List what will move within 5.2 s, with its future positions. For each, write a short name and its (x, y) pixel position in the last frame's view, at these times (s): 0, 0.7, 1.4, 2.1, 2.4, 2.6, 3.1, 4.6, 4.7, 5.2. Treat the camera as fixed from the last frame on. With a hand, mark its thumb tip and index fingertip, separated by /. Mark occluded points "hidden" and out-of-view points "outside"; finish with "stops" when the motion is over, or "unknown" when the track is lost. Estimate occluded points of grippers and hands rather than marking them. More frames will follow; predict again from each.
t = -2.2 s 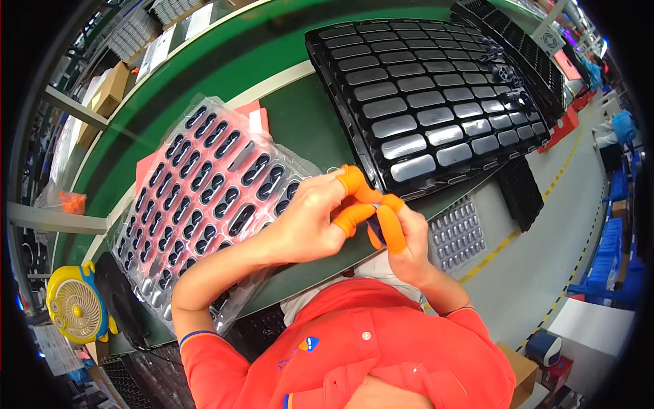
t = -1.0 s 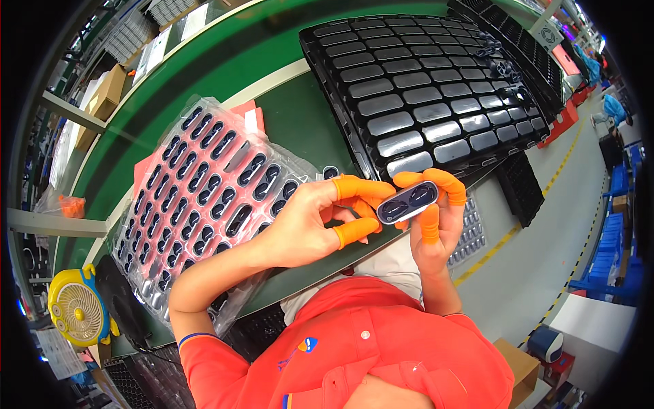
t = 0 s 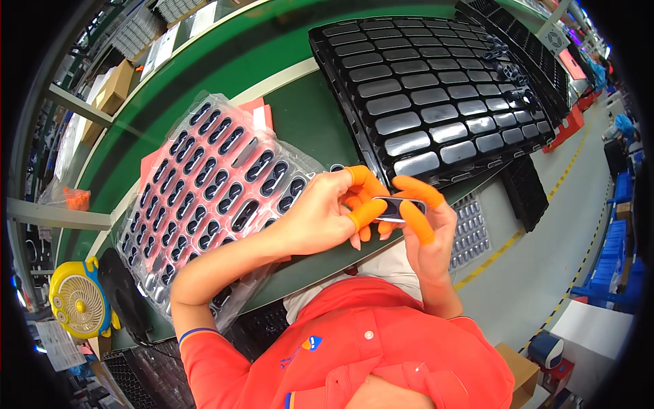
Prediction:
silver earbud case with dark insert: (399, 210) (355, 222) (139, 265) hidden hidden hidden hidden hidden hidden hidden
silver oval case shell: hidden hidden (153, 275) (210, 224) (269, 178) (339, 163) (342, 159) (370, 173) (356, 181) (353, 181)
dark earbud case insert: hidden hidden hidden hidden hidden hidden hidden (433, 128) (414, 148) (400, 172)
left hand: (381, 212)/(387, 196) (340, 235)/(345, 199) (146, 277)/(136, 270) (134, 254)/(119, 232) (263, 195)/(266, 140) (328, 179)/(336, 121) (330, 165)/(337, 136) (369, 178)/(391, 136) (352, 192)/(373, 154) (342, 194)/(349, 162)
right hand: (406, 205)/(401, 184) (361, 233)/(367, 200) (445, 175)/(448, 148) (543, 121)/(551, 111) (521, 100)/(527, 87) (498, 103)/(503, 91) (481, 93)/(484, 86) (438, 141)/(428, 108) (420, 157)/(408, 120) (398, 167)/(407, 135)

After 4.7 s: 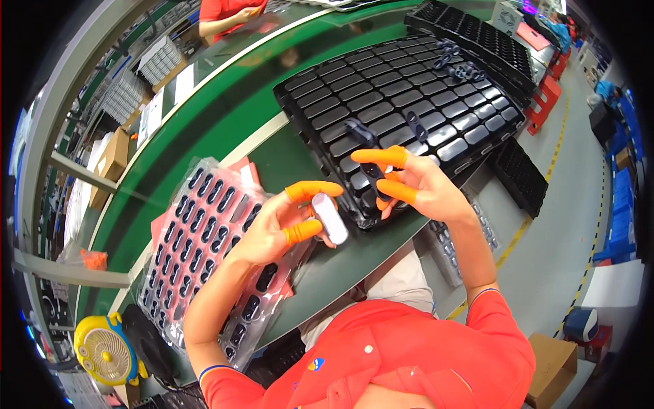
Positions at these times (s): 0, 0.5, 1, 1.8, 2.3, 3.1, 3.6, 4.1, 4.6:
silver oval case shell: (329, 218) (329, 218) (339, 224) (341, 238) (341, 240) (331, 240) (331, 235) (337, 230) (338, 235)
dark earbud case insert: (374, 178) (368, 202) (339, 205) (338, 230) (341, 234) hidden hidden (336, 224) (339, 236)
left hand: (326, 228)/(340, 192) (320, 231)/(322, 202) (326, 239)/(327, 203) (331, 246)/(330, 216) (331, 249)/(329, 220) (327, 248)/(324, 230) (322, 234)/(315, 226) (323, 234)/(325, 216) (324, 243)/(330, 230)
right hand: (381, 185)/(364, 155) (365, 198)/(367, 168) (355, 207)/(354, 191) (358, 228)/(352, 215) (357, 231)/(353, 218) (340, 238)/(334, 224) (338, 231)/(331, 215) (346, 226)/(342, 211) (339, 237)/(328, 217)

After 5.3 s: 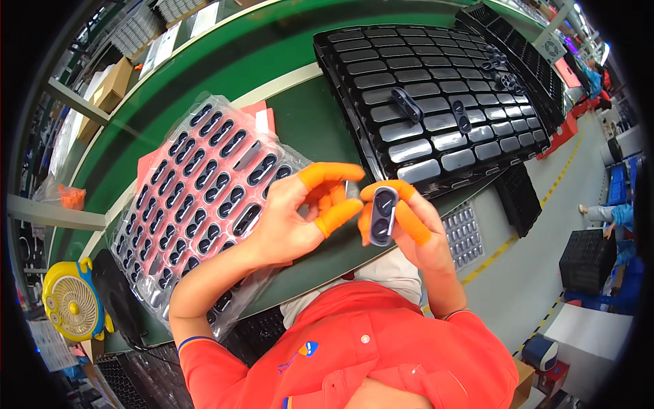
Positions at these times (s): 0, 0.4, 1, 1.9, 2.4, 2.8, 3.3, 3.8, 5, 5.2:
silver oval case shell: (383, 216) (377, 231) (351, 212) (144, 292) (146, 281) hidden hidden hidden hidden hidden
dark earbud case insert: (383, 216) (375, 232) (351, 211) (144, 292) (146, 281) hidden hidden hidden hidden hidden
silver oval case shell: hidden hidden hidden (159, 297) (157, 291) (215, 257) (367, 200) (369, 206) (372, 216) (373, 211)
dark earbud case insert: (462, 117) (462, 117) (462, 117) (485, 106) (420, 176) (357, 181) (390, 178) (371, 199) (377, 207) (374, 210)
left hand: (348, 199)/(355, 180) (354, 228)/(361, 221) (343, 225)/(350, 181) (150, 301)/(138, 288) (158, 300)/(148, 291) (219, 275)/(207, 232) (354, 215)/(365, 172) (358, 217)/(368, 178) (358, 223)/(365, 186) (358, 218)/(363, 190)
right hand: (404, 196)/(371, 194) (376, 224)/(365, 222) (363, 226)/(363, 188) (487, 111)/(492, 97) (423, 179)/(430, 140) (377, 183)/(383, 167) (404, 181)/(410, 165) (388, 203)/(393, 189) (400, 197)/(416, 172) (373, 217)/(375, 187)

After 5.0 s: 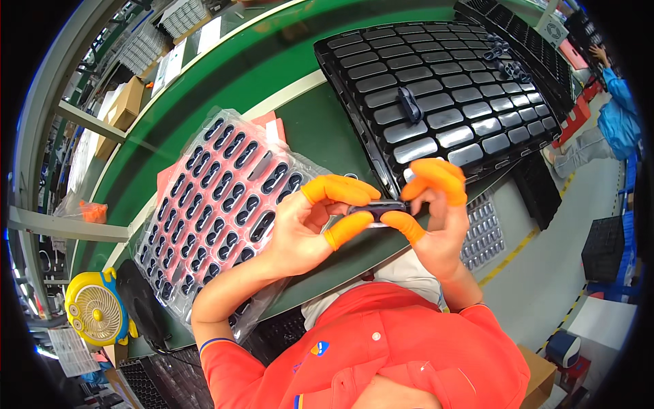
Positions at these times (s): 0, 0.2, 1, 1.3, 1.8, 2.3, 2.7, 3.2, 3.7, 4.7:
silver oval case shell: (376, 219) (377, 214) (372, 206) (368, 219) (372, 212) (382, 206) (386, 214) (385, 216) (391, 210) (384, 222)
dark earbud case insert: (378, 210) (378, 213) (368, 218) (366, 219) (369, 209) (377, 209) (384, 212) (385, 214) (390, 208) (384, 223)
left hand: (363, 226)/(367, 191) (363, 222)/(364, 194) (366, 217)/(364, 206) (364, 215)/(362, 206) (360, 208)/(371, 188) (356, 205)/(369, 185) (359, 221)/(377, 188) (359, 215)/(374, 187) (369, 224)/(370, 217) (364, 216)/(366, 207)
right hand: (403, 199)/(416, 173) (379, 219)/(379, 190) (384, 207)/(381, 188) (381, 210)/(375, 191) (386, 200)/(381, 183) (378, 206)/(372, 191) (385, 220)/(376, 213) (385, 223)/(379, 214) (403, 212)/(398, 171) (391, 210)/(383, 200)

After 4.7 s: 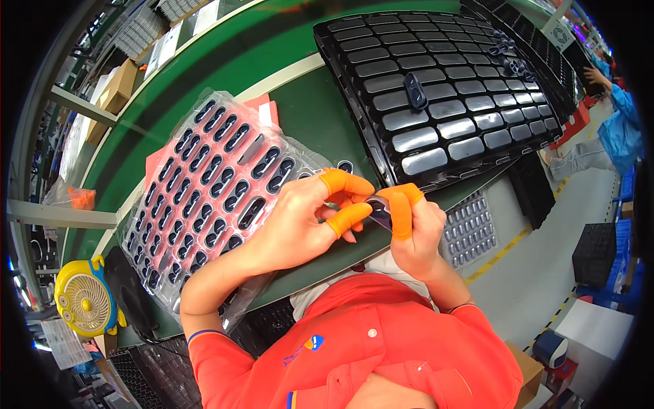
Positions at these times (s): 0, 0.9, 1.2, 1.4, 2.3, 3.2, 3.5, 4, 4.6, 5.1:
silver oval case shell: (380, 213) (387, 196) (357, 194) (269, 211) (166, 295) hidden hidden hidden hidden hidden
dark earbud case insert: (380, 214) (387, 195) (357, 193) (268, 210) (166, 295) hidden hidden hidden hidden hidden
silver oval case shell: hidden hidden hidden hidden (180, 308) (412, 168) (415, 141) (402, 152) (410, 152) (383, 187)
dark earbud case insert: (415, 91) (415, 91) (415, 91) (415, 91) hidden (451, 99) (450, 101) (447, 107) (473, 111) (444, 148)
dark earbud case insert: (414, 93) (414, 93) (414, 93) hidden hidden (442, 112) (445, 114) (441, 121) (441, 135) (441, 135)
left hand: (360, 206)/(362, 196) (378, 226)/(381, 177) (349, 217)/(347, 178) (265, 228)/(252, 196) (180, 315)/(168, 305) (397, 182)/(422, 157) (410, 155)/(423, 129) (399, 165)/(412, 139) (400, 161)/(416, 136) (370, 196)/(386, 149)
right hand: (388, 201)/(379, 189) (417, 196)/(399, 160) (394, 182)/(397, 145) (429, 107)/(437, 73) (469, 88)/(467, 73) (454, 103)/(455, 94) (450, 101)/(454, 95) (455, 108)/(454, 106) (472, 113)/(469, 111) (434, 158)/(432, 131)

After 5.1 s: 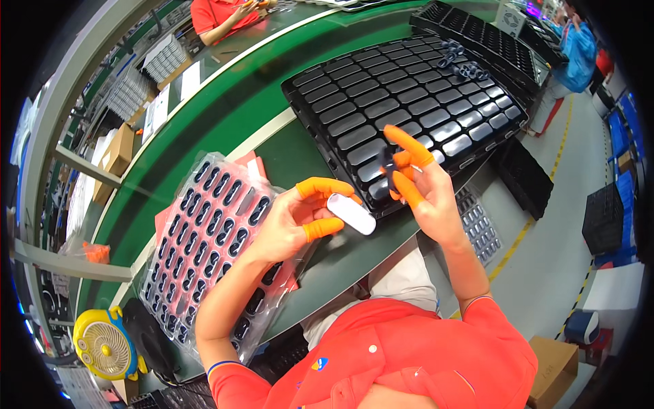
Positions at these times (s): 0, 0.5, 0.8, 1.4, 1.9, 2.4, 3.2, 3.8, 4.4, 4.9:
silver oval case shell: (352, 214) (342, 204) (347, 216) (350, 216) (350, 224) (348, 213) (358, 214) (369, 215) (371, 226) (361, 240)
dark earbud case insert: (389, 169) (373, 202) (348, 188) (348, 208) (345, 216) (347, 214) (349, 209) (360, 212) (363, 225) (353, 241)
left hand: (342, 223)/(349, 182) (335, 209)/(341, 179) (339, 218)/(341, 184) (343, 225)/(345, 190) (346, 235)/(347, 201) (345, 223)/(339, 197) (337, 217)/(342, 201) (347, 227)/(354, 208) (338, 222)/(336, 209) (348, 230)/(350, 223)
right hand: (391, 179)/(386, 156) (377, 202)/(371, 179) (352, 201)/(348, 180) (365, 208)/(363, 194) (364, 218)/(362, 205) (355, 221)/(354, 195) (365, 208)/(360, 193) (375, 207)/(369, 196) (371, 214)/(360, 216) (359, 230)/(353, 230)

